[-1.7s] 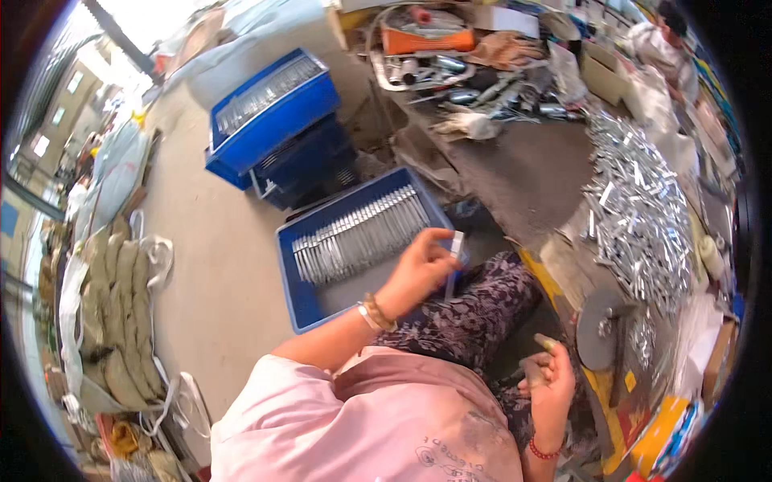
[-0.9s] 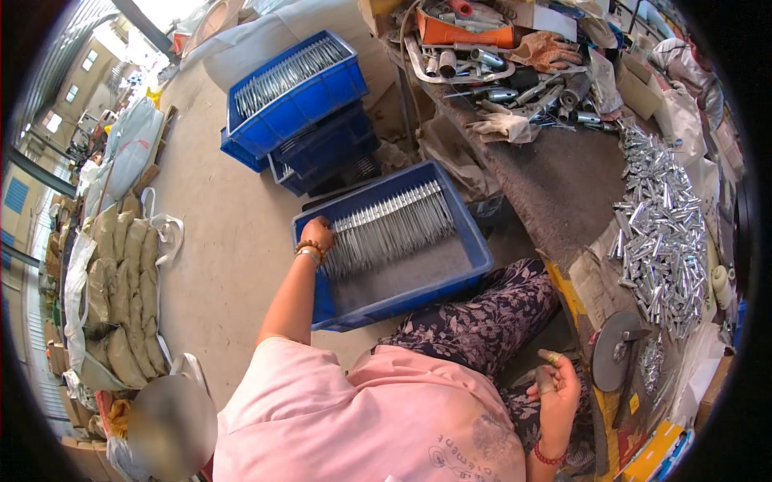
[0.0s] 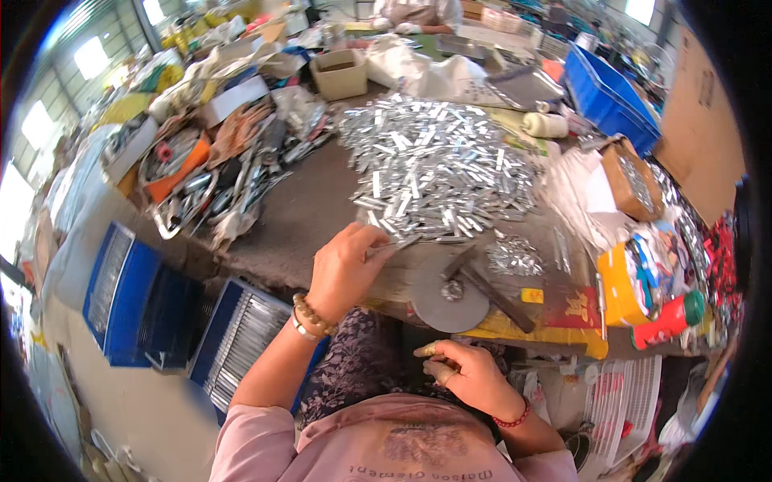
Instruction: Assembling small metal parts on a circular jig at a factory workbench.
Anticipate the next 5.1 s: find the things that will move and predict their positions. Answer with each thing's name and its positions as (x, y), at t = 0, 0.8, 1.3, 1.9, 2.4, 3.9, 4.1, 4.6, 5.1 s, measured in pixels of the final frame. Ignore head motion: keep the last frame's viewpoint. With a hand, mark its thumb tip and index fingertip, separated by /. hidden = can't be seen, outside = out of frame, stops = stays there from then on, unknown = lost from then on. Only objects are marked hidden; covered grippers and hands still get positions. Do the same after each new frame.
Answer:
short silver metal sleeve: (401, 245) (369, 244) (371, 260) (365, 261) hidden hidden hidden hidden (384, 253)
thin metal rod: hidden (549, 235) (555, 265) (552, 260) (564, 279) (564, 280) (566, 281) (567, 289) (568, 295)
left hand: (384, 255)/(380, 242) (376, 256)/(371, 249) (377, 266)/(377, 257) (373, 265)/(372, 256) (373, 262)/(364, 248) (361, 257)/(353, 244) (359, 256)/(345, 242) (341, 259)/(339, 249) (385, 262)/(386, 245)
right hand: (426, 367)/(419, 351) (547, 243)/(561, 238) (563, 274)/(565, 269) (566, 276)/(567, 269) (560, 306)/(571, 295) (554, 307)/(572, 300) (556, 305)/(574, 302) (550, 303)/(564, 297) (576, 303)/(581, 297)

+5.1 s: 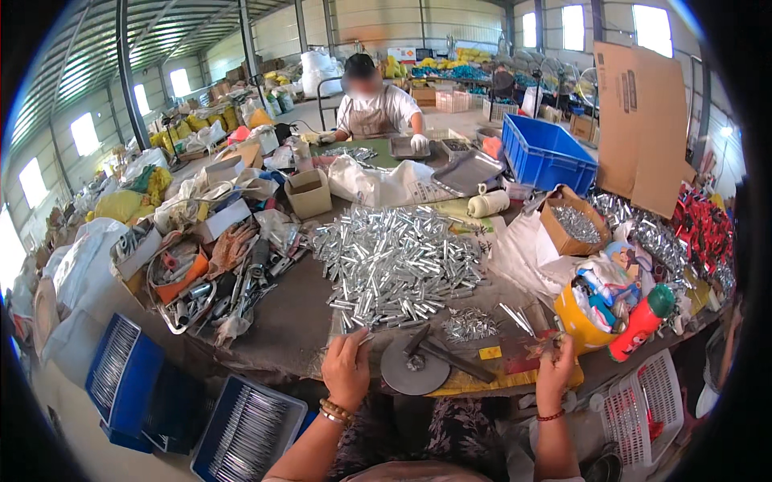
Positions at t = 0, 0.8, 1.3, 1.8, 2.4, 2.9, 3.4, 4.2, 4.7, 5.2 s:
short silver metal sleeve: (364, 340) (368, 335) (369, 337) (407, 367) (398, 378) (404, 378) (399, 382) (404, 379) stops
thin metal rod: (539, 342) (537, 341) (543, 343) (440, 374) (425, 376) (423, 376) (428, 379) (432, 377) hidden hidden
left hand: (366, 347)/(365, 333) (368, 339)/(370, 326) (367, 344)/(368, 332) (400, 372)/(404, 359) (396, 386)/(397, 373) stops
right hand: (548, 346)/(552, 340) (546, 344)/(556, 330) (547, 345)/(556, 335) (463, 380)/(458, 374) (443, 380)/(441, 376) (438, 378)/(436, 377) (470, 362)/(469, 354) (477, 350)/(479, 342) (425, 377)/(423, 372) (423, 375)/(424, 372)

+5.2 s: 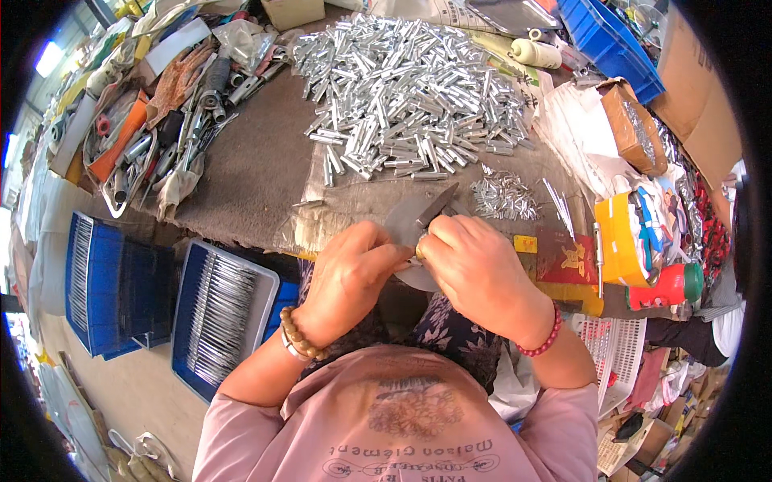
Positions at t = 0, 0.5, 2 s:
small dark hammer: (440, 206) (440, 206) (468, 275)
right hand: (437, 263)/(440, 261) (429, 266)/(433, 263) (472, 302)/(457, 268)

